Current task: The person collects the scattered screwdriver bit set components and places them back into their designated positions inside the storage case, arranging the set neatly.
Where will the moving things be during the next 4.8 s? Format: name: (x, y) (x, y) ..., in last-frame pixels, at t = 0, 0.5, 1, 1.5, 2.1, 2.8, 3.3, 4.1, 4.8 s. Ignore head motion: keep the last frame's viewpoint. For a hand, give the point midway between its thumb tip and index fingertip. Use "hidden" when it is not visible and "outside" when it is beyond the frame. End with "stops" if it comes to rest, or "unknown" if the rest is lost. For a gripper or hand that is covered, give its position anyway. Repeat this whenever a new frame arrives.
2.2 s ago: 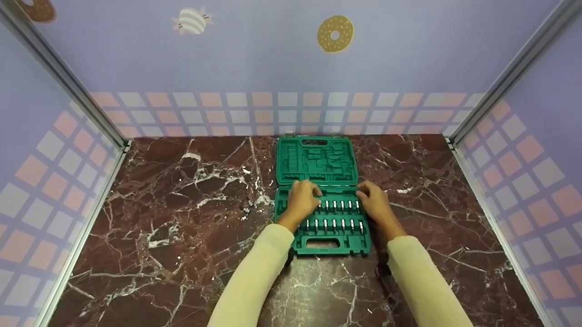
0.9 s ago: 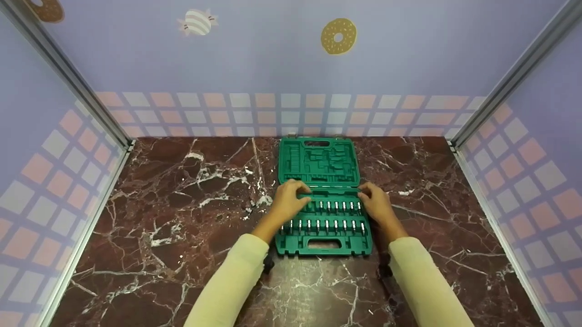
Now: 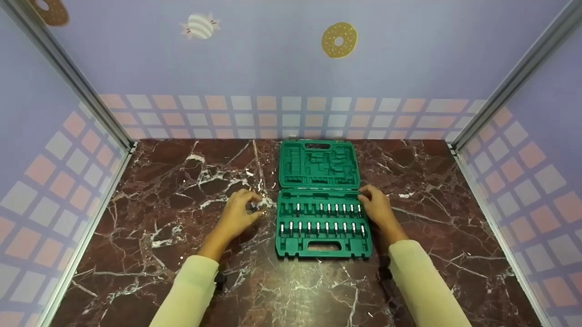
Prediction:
chrome screwdriver bit socket: (251, 211) (248, 212) (249, 211) (249, 210) (251, 210) (270, 206) (279, 205) (301, 201) (314, 203)
left hand: (259, 203) (247, 209) (250, 209) (250, 211) (251, 209) (267, 203) (278, 201) (300, 197) (313, 200)

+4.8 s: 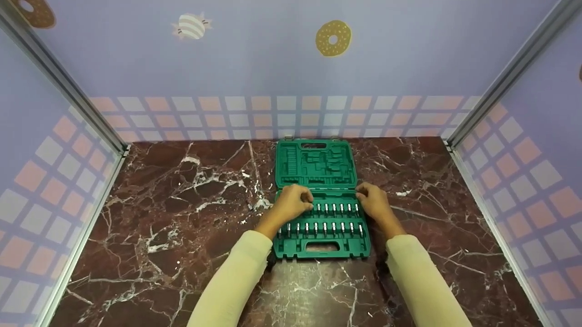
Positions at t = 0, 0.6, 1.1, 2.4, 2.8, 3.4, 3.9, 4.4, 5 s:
chrome screwdriver bit socket: (250, 207) (250, 207) (250, 207) (250, 207) (250, 207) (250, 207) (249, 205) (250, 206) (262, 202)
left hand: (310, 200) (312, 202) (310, 197) (285, 188) (268, 190) (251, 200) (252, 203) (253, 203) (262, 197)

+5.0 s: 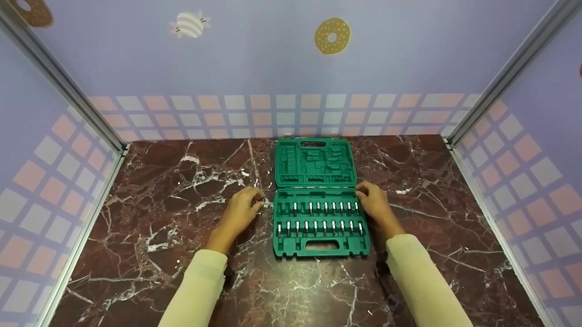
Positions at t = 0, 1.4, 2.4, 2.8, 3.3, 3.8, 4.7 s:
chrome screwdriver bit socket: (262, 201) (301, 201) (303, 206) stops
left hand: (261, 196) (299, 198) (302, 197) (302, 195) (303, 196) (302, 195) (291, 165)
right hand: (353, 186) (353, 186) (353, 186) (353, 186) (353, 186) (353, 186) (342, 166)

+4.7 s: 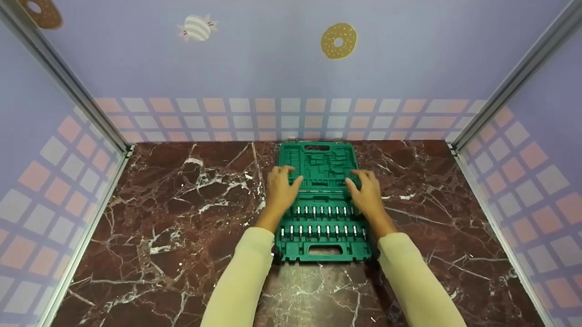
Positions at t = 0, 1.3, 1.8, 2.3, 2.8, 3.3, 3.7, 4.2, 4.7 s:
left hand: (295, 168) (280, 170) (279, 162) (279, 152) (279, 155) (280, 162) (280, 166) (278, 172) (276, 174)
right hand: (347, 171) (359, 171) (364, 157) (367, 150) (373, 150) (374, 163) (374, 167) (373, 175) (375, 177)

